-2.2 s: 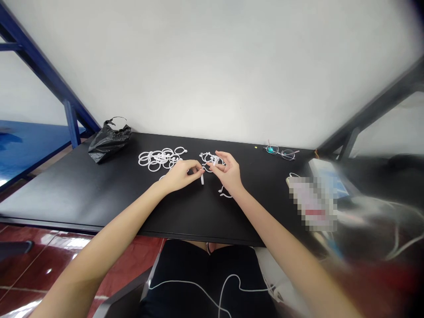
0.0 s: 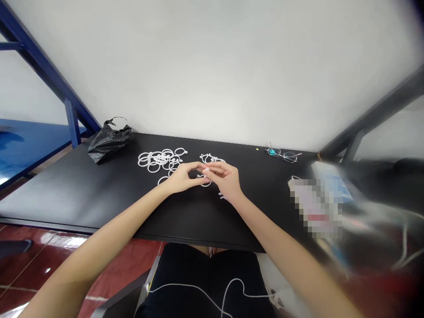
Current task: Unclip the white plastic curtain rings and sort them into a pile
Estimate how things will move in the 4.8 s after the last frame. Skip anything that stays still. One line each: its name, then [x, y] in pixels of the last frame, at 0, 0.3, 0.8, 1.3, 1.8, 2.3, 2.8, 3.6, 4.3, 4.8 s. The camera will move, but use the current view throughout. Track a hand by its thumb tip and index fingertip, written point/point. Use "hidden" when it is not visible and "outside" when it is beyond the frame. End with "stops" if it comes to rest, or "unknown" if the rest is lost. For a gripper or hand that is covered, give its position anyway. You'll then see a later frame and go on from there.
white plastic curtain ring: [205, 181] [205, 181] [205, 181] [205, 181] [205, 180] [202, 171] [202, 166] [203, 171] [203, 171] [183, 161]
white plastic curtain ring: [205, 174] [206, 176] [206, 172] [195, 165] [172, 157] hidden hidden hidden hidden hidden
left hand: [209, 181]/[209, 172] [206, 183]/[207, 172] [206, 182]/[208, 170] [201, 170]/[201, 158] [183, 157]/[179, 150] [194, 160]/[195, 155] [203, 169]/[205, 159] [206, 180]/[207, 167] [205, 179]/[206, 167] [185, 164]/[187, 153]
right hand: [204, 171]/[205, 167] [203, 171]/[205, 167] [205, 170]/[206, 169] [208, 168]/[208, 163] [204, 176]/[203, 175] [202, 177]/[204, 181] [210, 173]/[204, 169] [207, 168]/[209, 168] [208, 166]/[211, 166] [202, 180]/[208, 183]

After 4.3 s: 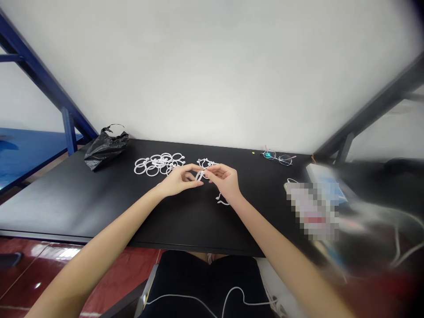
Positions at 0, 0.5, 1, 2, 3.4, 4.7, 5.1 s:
white plastic curtain ring: [199, 176] [180, 166] [184, 167] hidden hidden hidden hidden
white plastic curtain ring: [223, 199] [217, 193] [209, 185] [200, 177] [183, 167] hidden hidden
left hand: [202, 184]/[203, 172] [182, 169]/[184, 159] [183, 171]/[184, 164] [205, 183]/[208, 177] [185, 171]/[185, 163] [201, 181]/[201, 157] [202, 181]/[205, 170]
right hand: [204, 172]/[208, 171] [199, 185]/[205, 188] [205, 190]/[204, 186] [201, 176]/[205, 173] [203, 178]/[203, 176] [203, 175]/[203, 179] [199, 179]/[200, 175]

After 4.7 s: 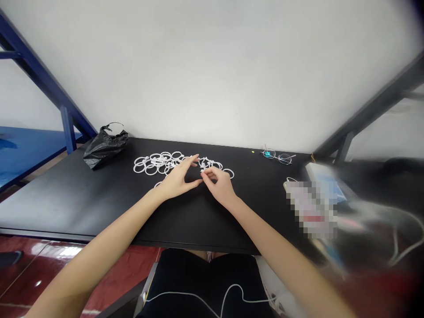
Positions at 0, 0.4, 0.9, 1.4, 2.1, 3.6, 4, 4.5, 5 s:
white plastic curtain ring: [205, 175] [198, 174] [198, 178] [197, 178] [187, 166] hidden hidden hidden hidden
white plastic curtain ring: [228, 173] [228, 173] [228, 173] [228, 173] [228, 173] hidden [217, 178] [205, 178] [204, 183]
left hand: [200, 180]/[201, 155] [201, 180]/[204, 168] [202, 182]/[206, 171] [203, 182]/[205, 173] [193, 172]/[190, 161] [181, 169]/[174, 162] [191, 170]/[190, 167] [203, 185]/[203, 169] [207, 187]/[200, 183]
right hand: [202, 174]/[203, 177] [199, 178]/[199, 174] [201, 177]/[198, 180] [202, 176]/[199, 180] [203, 174]/[201, 172] [211, 172]/[209, 171] [216, 178]/[210, 168] [203, 174]/[207, 164] [201, 176]/[206, 166]

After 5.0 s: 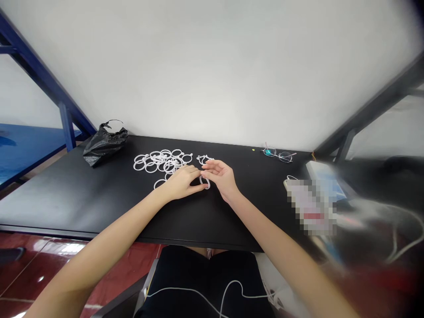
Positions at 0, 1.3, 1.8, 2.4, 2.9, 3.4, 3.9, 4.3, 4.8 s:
white plastic curtain ring: [205, 181] [201, 175] [202, 175] [200, 172] [168, 157] hidden hidden hidden hidden
white plastic curtain ring: hidden hidden hidden hidden [204, 160] [204, 160] [204, 160] [209, 170] [206, 165]
left hand: [207, 185]/[201, 181] [205, 180]/[205, 178] [205, 179]/[202, 183] [204, 177]/[203, 177] [177, 156]/[172, 149] [174, 159]/[169, 155] [191, 166]/[192, 163] [192, 168]/[193, 167] [198, 173]/[201, 163]
right hand: [201, 173]/[207, 164] [201, 172]/[201, 174] [200, 172]/[203, 176] [202, 167]/[202, 171] [206, 166]/[206, 169] [206, 173]/[203, 167] [204, 175]/[200, 165] [207, 176]/[206, 175] [209, 166]/[208, 169]

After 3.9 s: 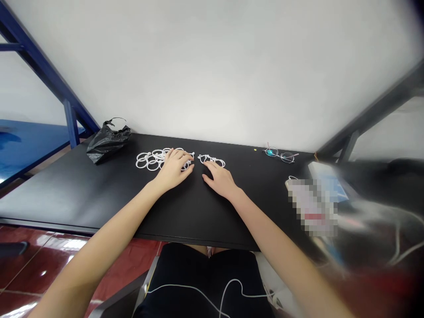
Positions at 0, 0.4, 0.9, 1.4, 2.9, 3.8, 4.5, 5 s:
white plastic curtain ring: [205, 159] [210, 169] [208, 164] [210, 162] [214, 162] [210, 166] [225, 161] [221, 162]
white plastic curtain ring: hidden hidden hidden [212, 173] [212, 177] [207, 167] [205, 162] [205, 178]
white plastic curtain ring: hidden hidden hidden hidden [213, 180] [209, 178] [222, 165] [214, 175]
left hand: [192, 164]/[194, 162] [193, 167]/[195, 165] [200, 171]/[202, 162] [206, 180]/[208, 172] [207, 179]/[206, 180] [204, 172]/[204, 171] [202, 169]/[201, 169] [208, 187]/[208, 181]
right hand: [205, 174]/[202, 164] [208, 175]/[207, 174] [211, 165]/[210, 168] [217, 160]/[216, 161] [219, 157]/[219, 161] [204, 173]/[204, 167] [222, 158]/[223, 162] [217, 167]/[215, 166]

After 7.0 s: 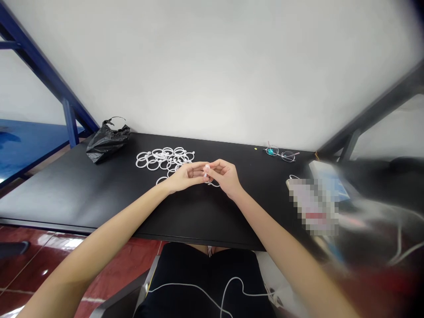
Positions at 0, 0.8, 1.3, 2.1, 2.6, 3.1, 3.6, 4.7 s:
white plastic curtain ring: [207, 171] [182, 161] hidden hidden hidden hidden hidden hidden
white plastic curtain ring: [207, 177] [207, 177] [207, 177] [205, 174] [203, 168] [201, 171] [168, 154] hidden
white plastic curtain ring: [215, 181] [215, 181] [215, 181] hidden hidden hidden [200, 176] [201, 170]
left hand: [208, 180]/[213, 165] [191, 163]/[192, 154] [189, 162]/[194, 158] [205, 174]/[208, 175] [204, 173]/[203, 175] [207, 176]/[209, 170] [173, 153]/[176, 151] [201, 175]/[207, 168]
right hand: [205, 168]/[209, 169] [213, 165]/[215, 162] [215, 173]/[211, 169] [210, 164]/[214, 162] [206, 170]/[202, 169] [206, 171]/[203, 174] [206, 172]/[204, 164] [209, 169]/[206, 170]

